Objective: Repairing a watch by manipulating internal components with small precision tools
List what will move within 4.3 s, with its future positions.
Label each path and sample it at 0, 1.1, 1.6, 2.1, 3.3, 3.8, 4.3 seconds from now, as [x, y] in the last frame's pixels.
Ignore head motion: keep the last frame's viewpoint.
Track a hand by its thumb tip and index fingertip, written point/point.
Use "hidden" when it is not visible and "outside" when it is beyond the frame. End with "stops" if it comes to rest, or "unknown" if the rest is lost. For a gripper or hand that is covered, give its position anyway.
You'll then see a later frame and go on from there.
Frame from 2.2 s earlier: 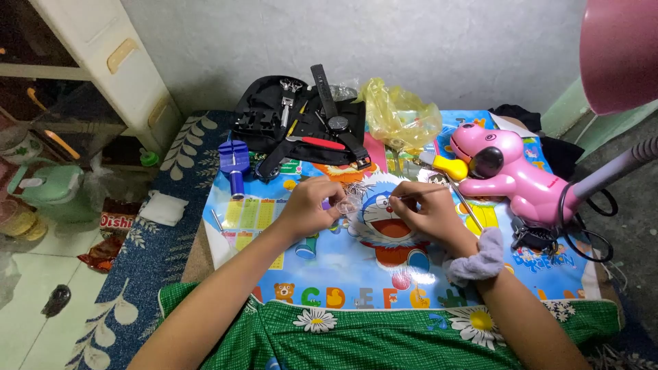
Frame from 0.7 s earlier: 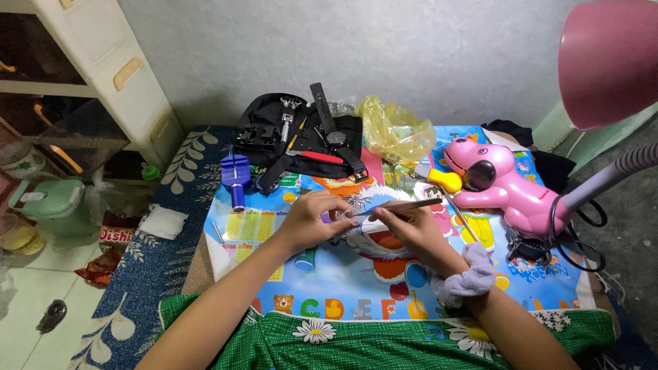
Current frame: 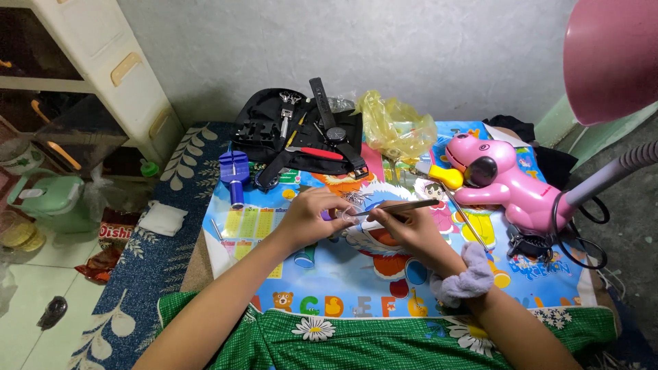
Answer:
metal tweezers: [397, 208] [408, 192] [403, 194] [422, 190] [397, 209] [410, 224] [403, 192]
small clear plastic bag: [344, 216] [342, 207] [332, 190] [337, 199] [342, 202] [345, 211] [346, 205]
left hand: [356, 220]/[356, 211] [346, 205]/[343, 204] [333, 194]/[330, 190] [346, 204]/[343, 197] [347, 210]/[347, 202] [353, 218]/[352, 211] [351, 212]/[349, 206]
right hand: [372, 206]/[368, 220] [387, 194]/[389, 205] [384, 196]/[386, 205] [399, 184]/[392, 201] [378, 202]/[388, 222] [382, 208]/[381, 230] [386, 193]/[389, 206]

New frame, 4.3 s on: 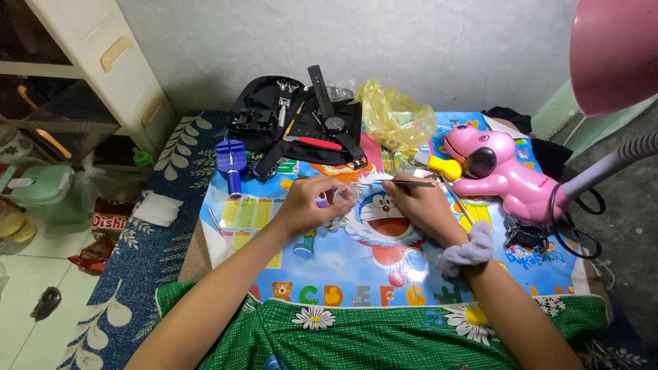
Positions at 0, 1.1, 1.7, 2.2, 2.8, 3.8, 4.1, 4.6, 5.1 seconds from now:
metal tweezers: [403, 183] [403, 181] [411, 190] [405, 180] [397, 186] [414, 189] [404, 199] [396, 192] [391, 198]
right hand: [387, 184]/[389, 197] [387, 181]/[387, 197] [392, 187]/[387, 207] [381, 178]/[384, 198] [380, 185]/[382, 201] [390, 183]/[384, 200] [383, 198]/[377, 215] [376, 192]/[377, 206] [374, 192]/[380, 210]

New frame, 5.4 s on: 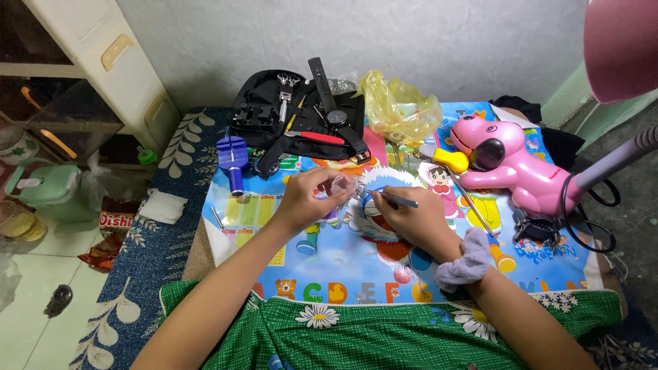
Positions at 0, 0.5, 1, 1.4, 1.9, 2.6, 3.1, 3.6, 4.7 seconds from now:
metal tweezers: [394, 198] [389, 210] [410, 214] [415, 216] [401, 203] [426, 217] [405, 220] [406, 220] [399, 224]
small clear plastic bag: [342, 186] [344, 188] [350, 197] [351, 197] [347, 192] [349, 192] [351, 196] stops
left hand: [352, 192]/[349, 185] [352, 195]/[350, 187] [357, 204]/[354, 198] [358, 204]/[356, 196] [354, 197]/[352, 193] [354, 200]/[353, 193] [358, 204]/[356, 196] [358, 205]/[357, 195] [363, 207]/[356, 194]
right hand: [376, 192]/[381, 209] [374, 202]/[379, 210] [390, 197]/[394, 215] [394, 198]/[396, 221] [384, 193]/[390, 214] [405, 195]/[400, 222] [390, 203]/[387, 231] [388, 206]/[385, 234] [379, 208]/[380, 232]

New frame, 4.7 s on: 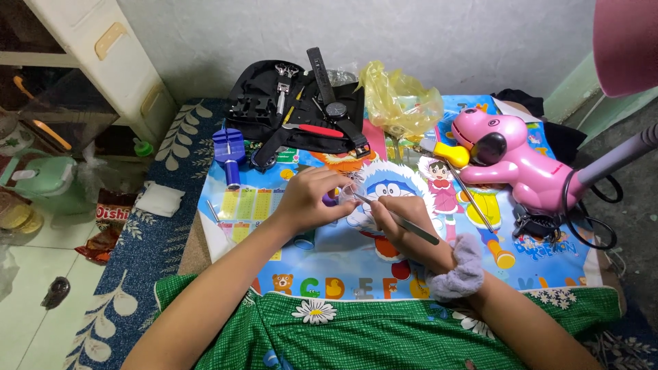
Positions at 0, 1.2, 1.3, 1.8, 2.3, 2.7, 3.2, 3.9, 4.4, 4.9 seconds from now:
metal tweezers: [397, 219] [395, 218] [395, 218] [397, 223] [397, 221] [395, 219] [394, 219] [394, 203] [388, 206] [387, 206]
small clear plastic bag: [347, 194] [345, 197] [345, 197] [347, 198] [347, 198] [348, 198] [348, 197] [339, 181] stops
left hand: [360, 201]/[353, 189] [363, 202]/[351, 191] [362, 204]/[352, 191] [363, 206]/[352, 190] [363, 207]/[354, 191] [360, 204]/[354, 190] [359, 202]/[357, 187] [346, 185]/[341, 172] stops
right hand: [376, 202]/[377, 227] [374, 202]/[378, 227] [375, 203]/[378, 227] [377, 203]/[381, 229] [377, 202]/[382, 228] [377, 201]/[381, 227] [378, 200]/[378, 225] [375, 189]/[379, 211] [370, 196]/[378, 211] [372, 197]/[377, 211]

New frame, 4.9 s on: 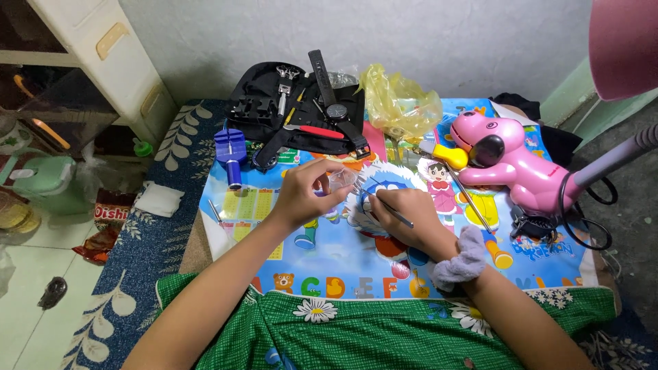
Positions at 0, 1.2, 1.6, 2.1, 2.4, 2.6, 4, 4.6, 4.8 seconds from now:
metal tweezers: [388, 207] [390, 214] [414, 215] [424, 213] [431, 208] [426, 211] [418, 190] [406, 195] [404, 196]
left hand: [349, 188]/[347, 172] [353, 196]/[355, 176] stops
right hand: [373, 198]/[378, 212] [374, 200]/[382, 222] [388, 201]/[401, 223] [390, 220]/[421, 229] [397, 221]/[424, 235] [392, 223]/[410, 239] [395, 184]/[405, 201] [384, 185]/[398, 205] [384, 185]/[397, 206]

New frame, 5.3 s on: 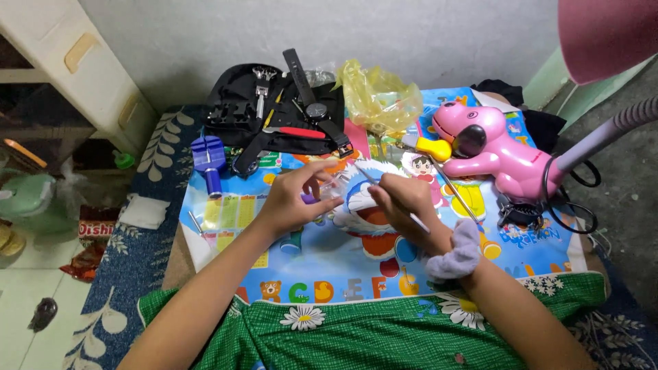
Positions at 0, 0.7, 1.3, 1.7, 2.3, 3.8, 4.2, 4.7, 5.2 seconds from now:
metal tweezers: [394, 199] [379, 214] [381, 217] [385, 210] [398, 202] [385, 210] [383, 216] stops
left hand: [342, 202]/[338, 167] [339, 205]/[339, 160] [339, 205]/[339, 160] [339, 205]/[342, 161] [328, 190]/[333, 164] stops
right hand: [373, 187]/[382, 204] [357, 202]/[369, 219] [360, 202]/[371, 226] [359, 196]/[367, 229] [375, 185]/[377, 213] [361, 202]/[377, 222] [360, 206]/[374, 226] stops

